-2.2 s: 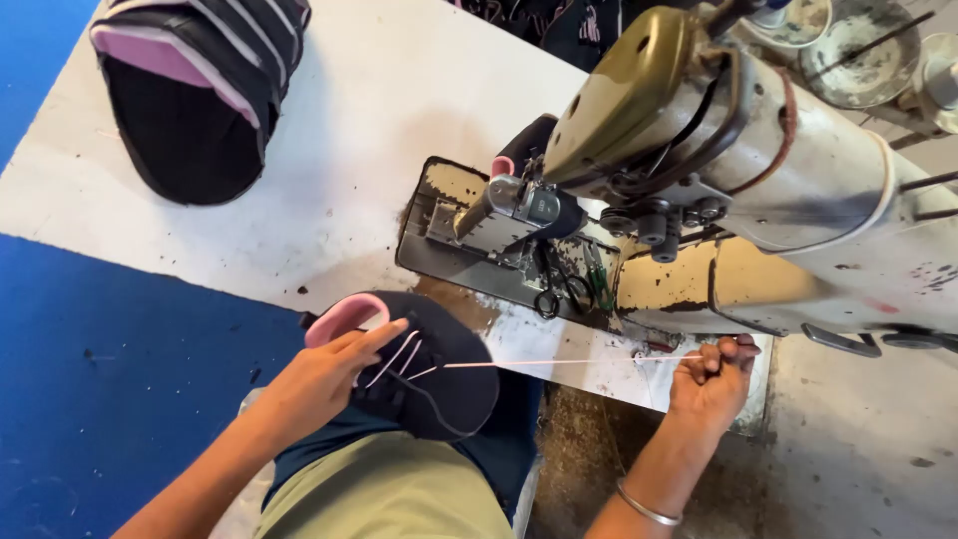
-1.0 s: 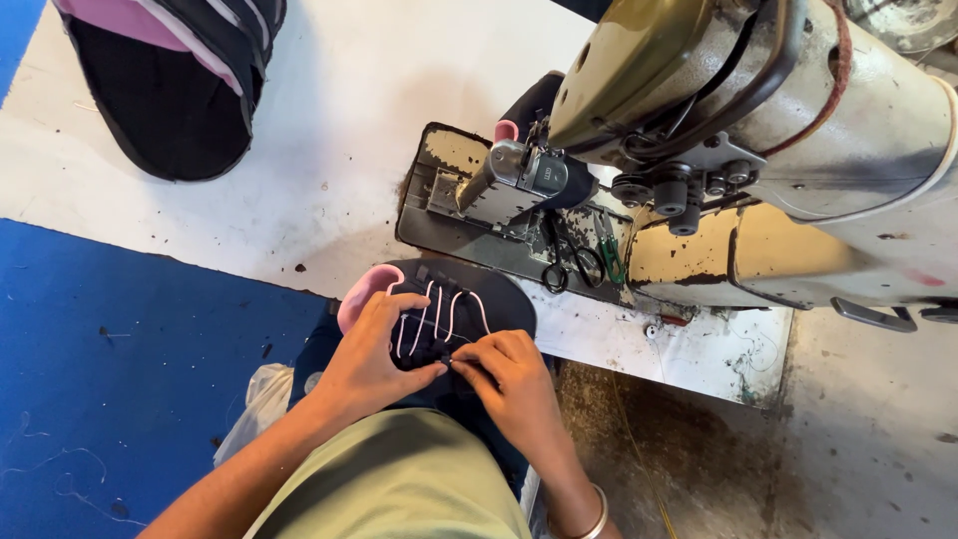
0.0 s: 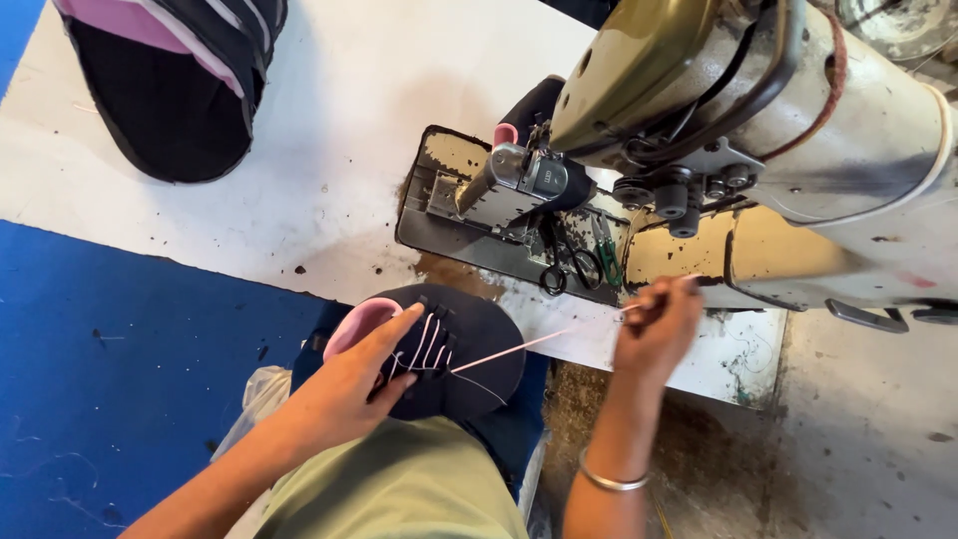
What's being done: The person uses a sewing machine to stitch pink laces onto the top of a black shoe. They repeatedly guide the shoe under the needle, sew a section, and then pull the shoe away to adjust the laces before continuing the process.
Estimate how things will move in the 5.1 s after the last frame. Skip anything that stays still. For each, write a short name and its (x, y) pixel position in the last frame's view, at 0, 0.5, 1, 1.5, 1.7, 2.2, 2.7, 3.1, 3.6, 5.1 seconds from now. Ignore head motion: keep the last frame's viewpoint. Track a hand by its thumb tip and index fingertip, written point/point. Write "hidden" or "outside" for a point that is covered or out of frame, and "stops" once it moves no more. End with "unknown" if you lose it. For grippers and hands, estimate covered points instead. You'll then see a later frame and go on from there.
black shoe upper with pink laces: (431, 352) (434, 330) (430, 333) (426, 331) (426, 331) (439, 345) (444, 332) (451, 334) (452, 333) (447, 353)
left hand: (410, 379)/(419, 309) (420, 339)/(411, 341) (423, 350)/(425, 345) (415, 365)/(431, 342) (421, 359)/(436, 329) (405, 359)/(426, 311) (424, 388)/(427, 309) (426, 387)/(428, 316) (421, 357)/(427, 302) (431, 384)/(437, 347)
right hand: (690, 281)/(680, 291) (481, 330)/(484, 324) (468, 337)/(473, 308) (462, 335)/(460, 313) (466, 333)/(466, 319) (696, 267)/(681, 275) (451, 375)/(452, 364) (442, 382)/(441, 370) (430, 379)/(431, 363) (475, 344)/(479, 333)

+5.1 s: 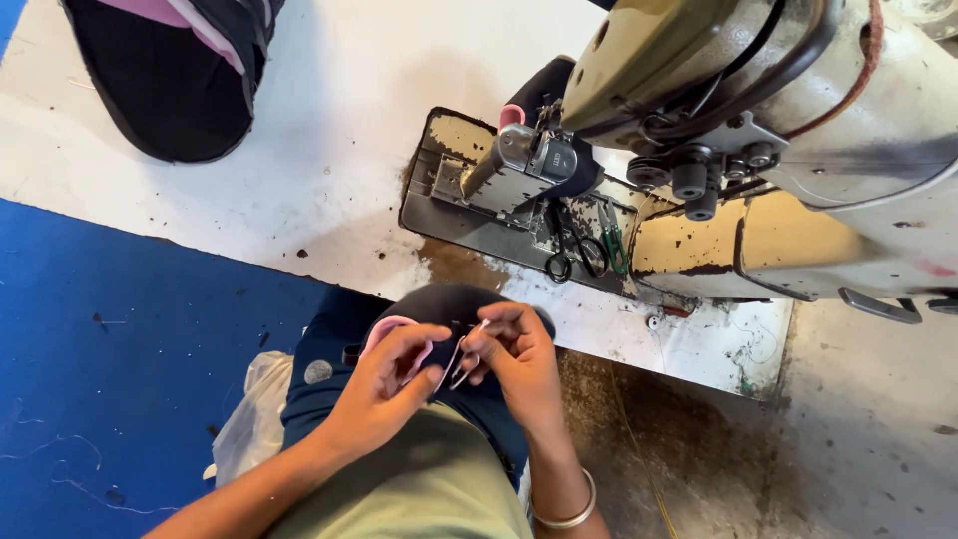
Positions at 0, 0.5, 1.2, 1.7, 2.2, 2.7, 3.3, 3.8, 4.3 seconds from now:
black shoe upper with pink laces: (452, 341) (453, 355) (442, 356) (448, 358) (468, 388) (466, 398) (468, 414) (499, 349) (507, 249)
left hand: (436, 372)/(443, 335) (435, 351)/(446, 329) (436, 363)/(446, 343) (442, 349)/(440, 335) (452, 374)/(453, 301) (457, 350)/(452, 313) (464, 361)/(467, 334) (479, 301)/(478, 260) (519, 163)/(515, 125)
right hand: (481, 333)/(484, 322) (463, 349)/(461, 343) (456, 355)/(481, 342) (454, 355)/(456, 339) (497, 341)/(488, 332) (484, 353)/(471, 332) (488, 355)/(469, 325) (515, 297)/(528, 291) (550, 207)/(578, 199)

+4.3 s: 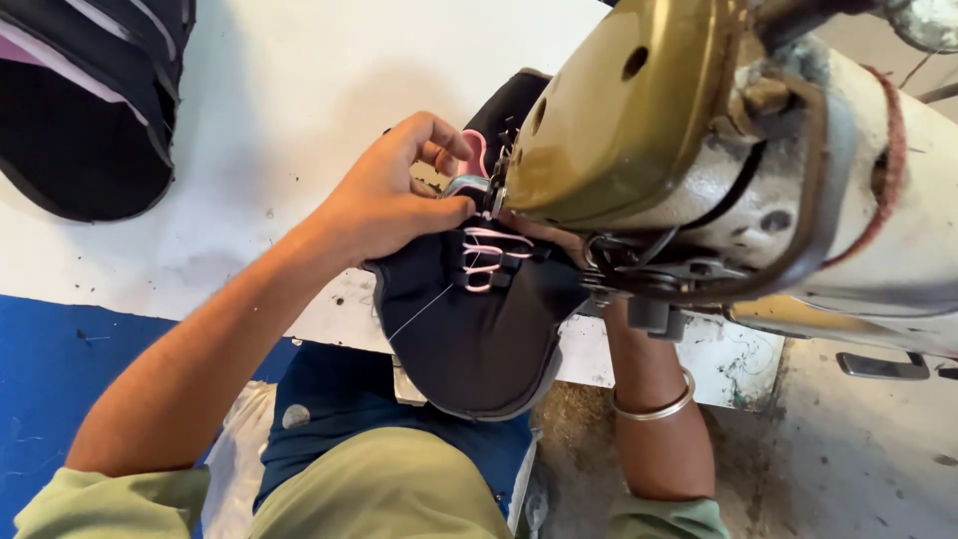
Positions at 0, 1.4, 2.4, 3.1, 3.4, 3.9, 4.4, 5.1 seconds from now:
black shoe upper with pink laces: (472, 284) (461, 265) (471, 263) (463, 245) (454, 250) (454, 250) (454, 250) (483, 259)
black shoe upper with pink lining: (501, 117) hidden hidden hidden (469, 92) (488, 27) hidden hidden
black scissors: hidden hidden hidden hidden (563, 286) (554, 324) (567, 256) hidden
left hand: (467, 210)/(462, 159) (447, 202)/(457, 178) (453, 199)/(459, 176) (443, 186)/(453, 165) (487, 125)/(469, 37) (513, 40)/(507, 14) outside (476, 263)/(393, 111)
right hand: (519, 235)/(552, 224) (720, 310)/(765, 329) (737, 322)/(788, 339) (793, 334)/(857, 341) (552, 295)/(565, 271) (540, 309)/(507, 299) (546, 246)/(549, 251) outside

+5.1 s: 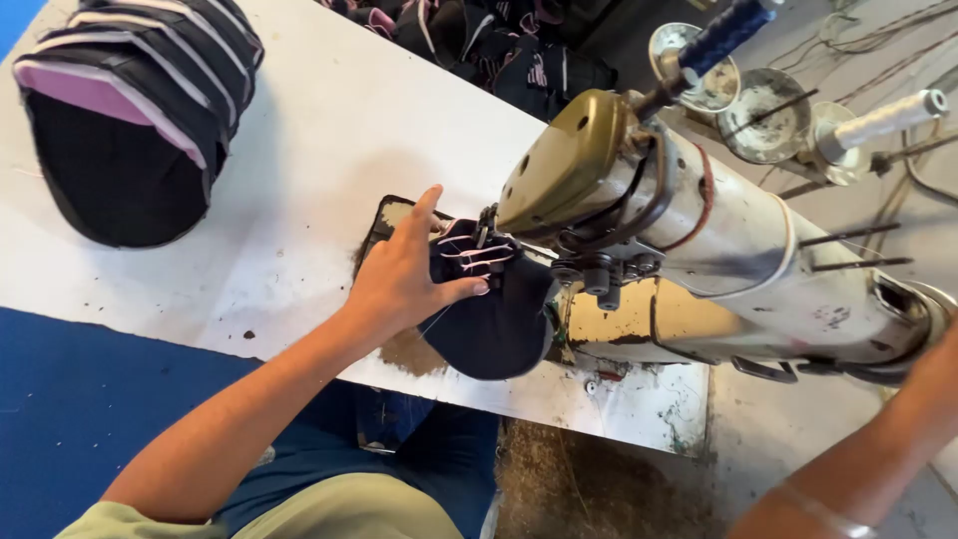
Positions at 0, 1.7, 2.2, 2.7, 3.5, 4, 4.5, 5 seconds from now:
black shoe upper with pink laces: (482, 292) (471, 208) stops
black shoe upper with pink laces: (117, 153) (117, 153) (153, 192) (359, 321) (382, 380) (347, 394) (372, 378) (377, 376)
left hand: (481, 290)/(434, 184) (310, 242)/(263, 222) (249, 182)/(220, 154) (317, 383)/(338, 401) (362, 408)/(373, 354) (291, 391)/(322, 340) (330, 382)/(349, 368) (380, 429)/(362, 367)

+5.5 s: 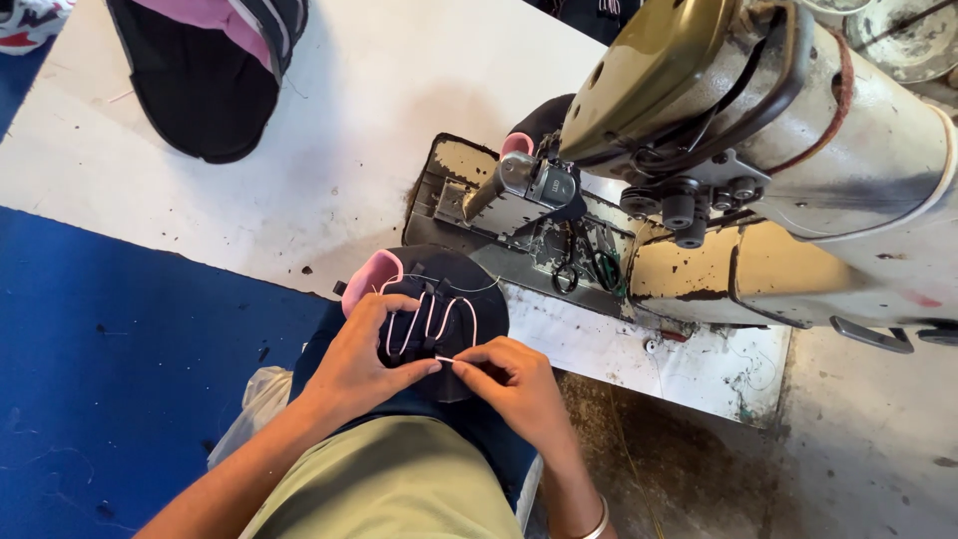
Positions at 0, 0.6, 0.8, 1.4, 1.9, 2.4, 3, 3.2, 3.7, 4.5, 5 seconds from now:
black shoe upper with pink laces: (430, 319) (432, 323) (428, 330) (432, 351) (455, 335) (448, 333) (456, 336) (433, 341) (443, 319) (444, 317) (445, 330)
left hand: (432, 367)/(413, 304) (432, 360)/(415, 305) (422, 342)/(417, 305) (407, 383)/(419, 302) (421, 369)/(436, 312) (445, 346)/(444, 319) (425, 366)/(446, 298) (406, 359)/(422, 302) (426, 347)/(434, 317) (435, 382)/(437, 318) (428, 354)/(435, 296)
right hand: (463, 368)/(465, 359) (452, 373)/(456, 355) (446, 378)/(450, 359) (688, 295)/(678, 295) (486, 348)/(487, 338) (476, 345)/(479, 340) (504, 323)/(504, 318) (689, 288)/(677, 302) (458, 374)/(460, 365) (456, 380)/(457, 370) (452, 370)/(459, 355)

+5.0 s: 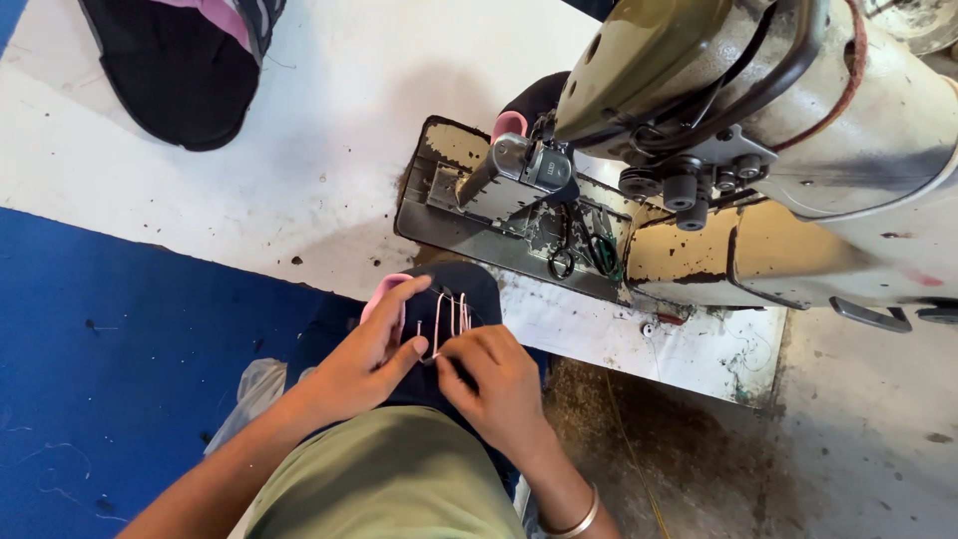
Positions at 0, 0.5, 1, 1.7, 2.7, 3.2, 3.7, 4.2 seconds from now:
black shoe upper with pink laces: (437, 322) (448, 335) (447, 329) (443, 330) (450, 340) (448, 348) (467, 362) (456, 377)
left hand: (421, 346)/(427, 287) (430, 363)/(443, 299) (432, 329)/(442, 312) (432, 335)/(442, 310) (436, 331)/(436, 322) (455, 332)/(442, 327) (457, 363)/(448, 294) (437, 348)/(454, 310)
right hand: (445, 363)/(452, 347) (532, 305)/(525, 304) (468, 338)/(470, 326) (465, 338)/(466, 331) (457, 344)/(470, 320) (461, 345)/(468, 331) (550, 304)/(546, 299) (482, 352)/(485, 335)

